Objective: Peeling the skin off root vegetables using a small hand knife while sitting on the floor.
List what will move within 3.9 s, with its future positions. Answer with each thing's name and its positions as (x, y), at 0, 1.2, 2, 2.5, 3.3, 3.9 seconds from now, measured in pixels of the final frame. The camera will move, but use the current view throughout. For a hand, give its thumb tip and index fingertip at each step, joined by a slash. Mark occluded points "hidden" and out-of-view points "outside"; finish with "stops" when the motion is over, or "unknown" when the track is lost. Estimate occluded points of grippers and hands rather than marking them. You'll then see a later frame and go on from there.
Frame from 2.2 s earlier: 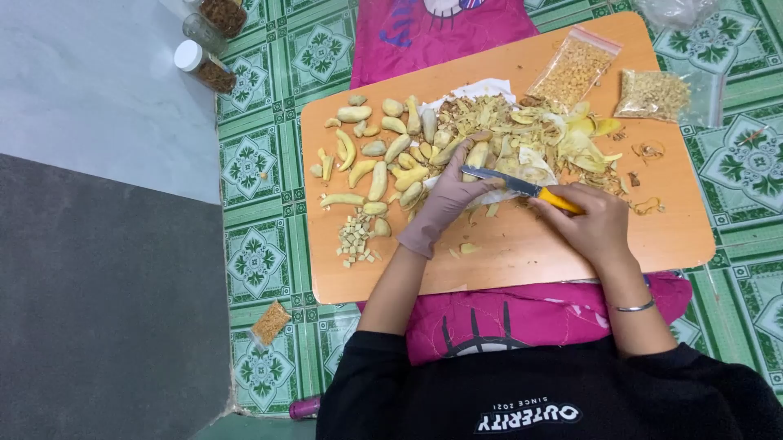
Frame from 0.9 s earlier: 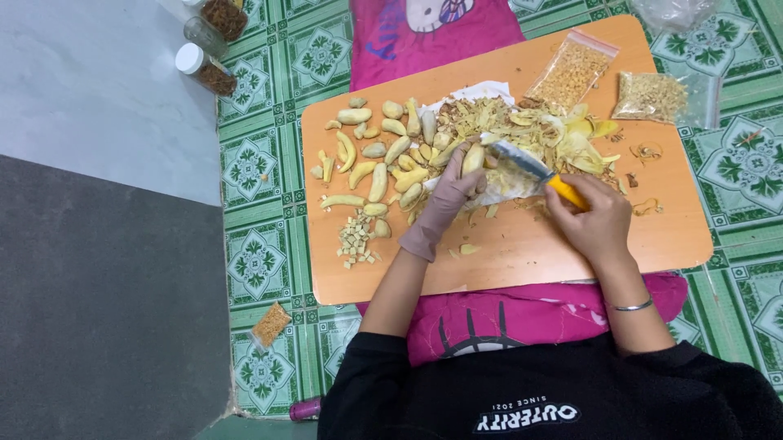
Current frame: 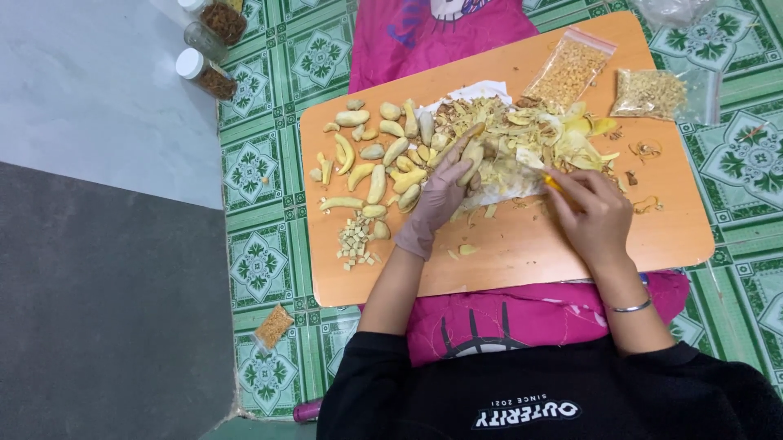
small knife with yellow handle: (538, 172) (534, 180) (525, 191) stops
left hand: (470, 160)/(474, 127) (471, 171)/(476, 122) (493, 188)/(475, 121) (492, 180)/(469, 128) (499, 192)/(481, 130) (496, 191)/(484, 136)
right hand: (552, 186)/(553, 171) (545, 196)/(551, 185) (535, 202)/(548, 200) stops

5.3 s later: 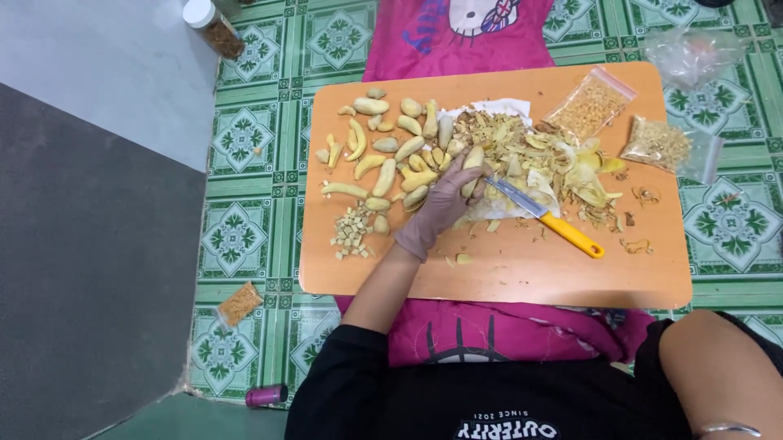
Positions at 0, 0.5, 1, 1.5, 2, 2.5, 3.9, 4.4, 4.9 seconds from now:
small knife with yellow handle: (543, 215) (543, 215) (543, 215) (540, 224) (546, 232) (634, 236) (543, 210) (530, 226) (525, 230)
pale oblong root vegetable: (472, 169) (473, 171) (476, 170) (476, 172) (478, 170) (489, 163) (514, 202) stops
left hand: (478, 170)/(475, 144) (470, 163)/(479, 145) (463, 162)/(489, 140) (461, 166)/(486, 142) (468, 166)/(487, 136) (486, 188)/(484, 133) (512, 235)/(528, 170) stops

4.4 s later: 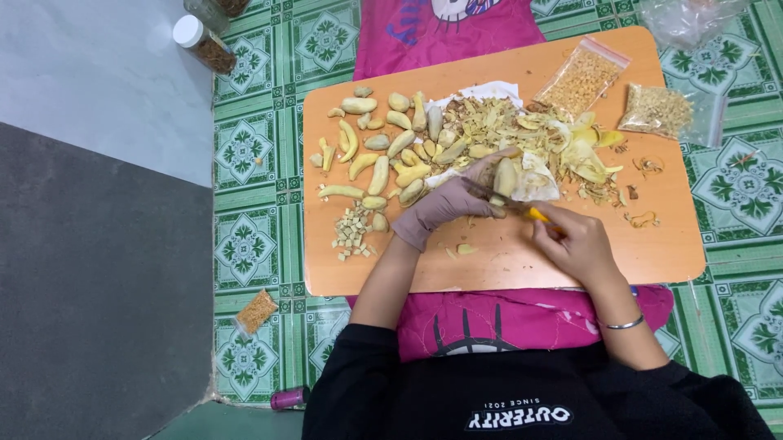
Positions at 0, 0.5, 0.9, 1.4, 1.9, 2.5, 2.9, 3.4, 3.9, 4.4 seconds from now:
small knife with yellow handle: (522, 209) (518, 214) (530, 192) (529, 192) (533, 196) (523, 202) (526, 202) (529, 194) (534, 199) (521, 205)

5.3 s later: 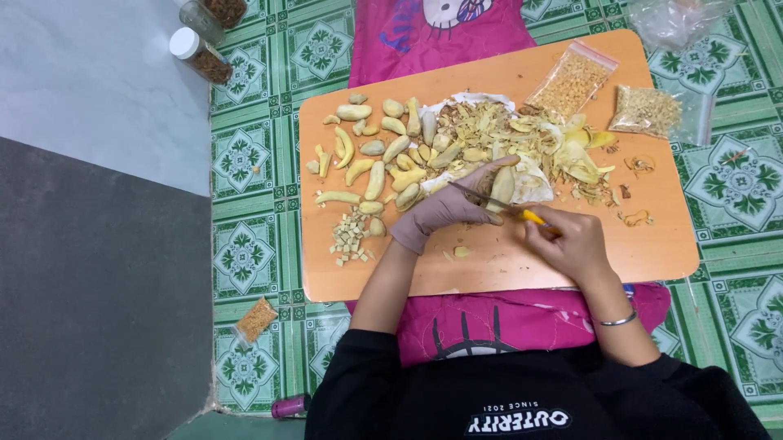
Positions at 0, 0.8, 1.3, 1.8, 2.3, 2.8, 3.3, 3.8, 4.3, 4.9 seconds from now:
small knife with yellow handle: (514, 210) (526, 206) (535, 197) (531, 201) (531, 202) (543, 191) (521, 211) (531, 204) (529, 211) (527, 212)
pale oblong root vegetable: (502, 188) (488, 174) (487, 177) (489, 178) (493, 183) stops
left hand: (498, 225)/(510, 158) (494, 206)/(498, 139) (494, 213)/(499, 144) (498, 211)/(503, 144) (497, 216)/(504, 148) (495, 218)/(503, 150) (495, 218)/(506, 154) (494, 220)/(507, 155) (490, 221)/(504, 156) (499, 223)/(508, 156)
right hand: (529, 221)/(528, 209) (529, 211)/(544, 223) (533, 209)/(544, 218) (533, 208)/(548, 221) (536, 205)/(552, 226) (545, 206)/(545, 208) (529, 218)/(541, 223) (531, 207)/(552, 226) (528, 215)/(550, 228) (546, 219)/(540, 224)

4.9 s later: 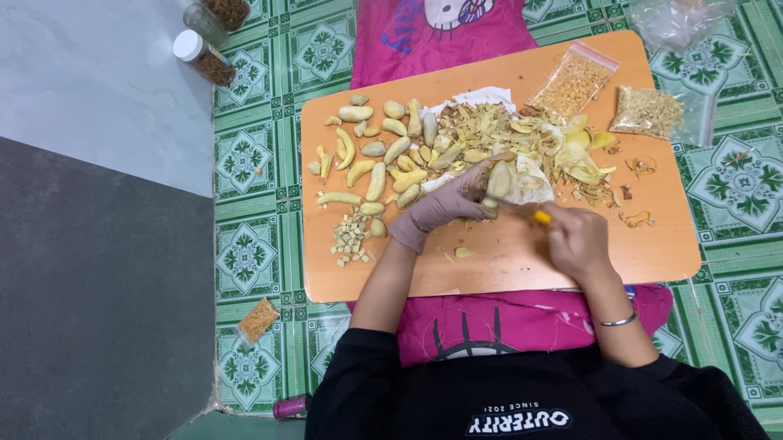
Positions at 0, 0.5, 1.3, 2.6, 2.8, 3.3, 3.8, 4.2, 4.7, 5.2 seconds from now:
small knife with yellow handle: (529, 213) (526, 217) (536, 202) (521, 205) (529, 194) (530, 199) (524, 205) (530, 196) (519, 209) (519, 210)
right hand: (547, 219)/(542, 225) (551, 200)/(561, 235) (565, 192)/(565, 228) (530, 218)/(529, 211) (535, 211)/(533, 205) (533, 216)/(533, 212) (533, 217)/(533, 217) (534, 213)/(534, 215) (530, 219)/(531, 221) (531, 219)/(531, 221)

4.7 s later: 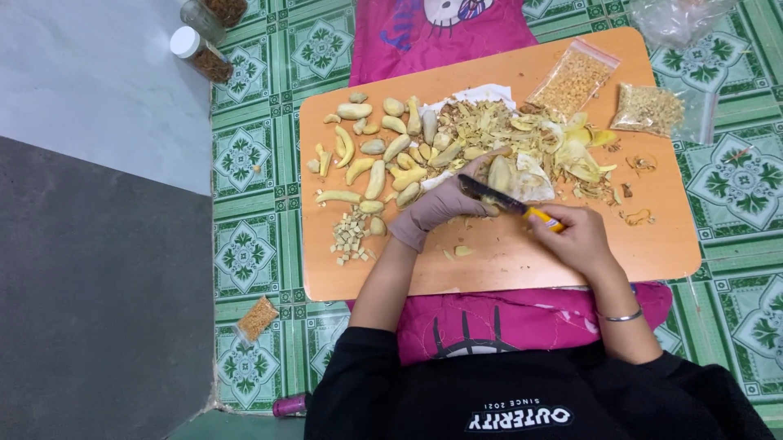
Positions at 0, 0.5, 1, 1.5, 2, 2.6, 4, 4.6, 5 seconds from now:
small knife with yellow handle: (520, 208) (520, 208) (531, 196) (531, 202) (529, 206) (518, 216) (529, 204) (529, 204) (514, 216)
right hand: (531, 218)/(532, 219) (532, 218)/(532, 219) (535, 210)/(536, 219) (536, 214)/(537, 226) (541, 221)/(543, 235) (531, 228)/(543, 243) (536, 218)/(536, 233) (537, 219)/(539, 239) (525, 224)/(537, 243)

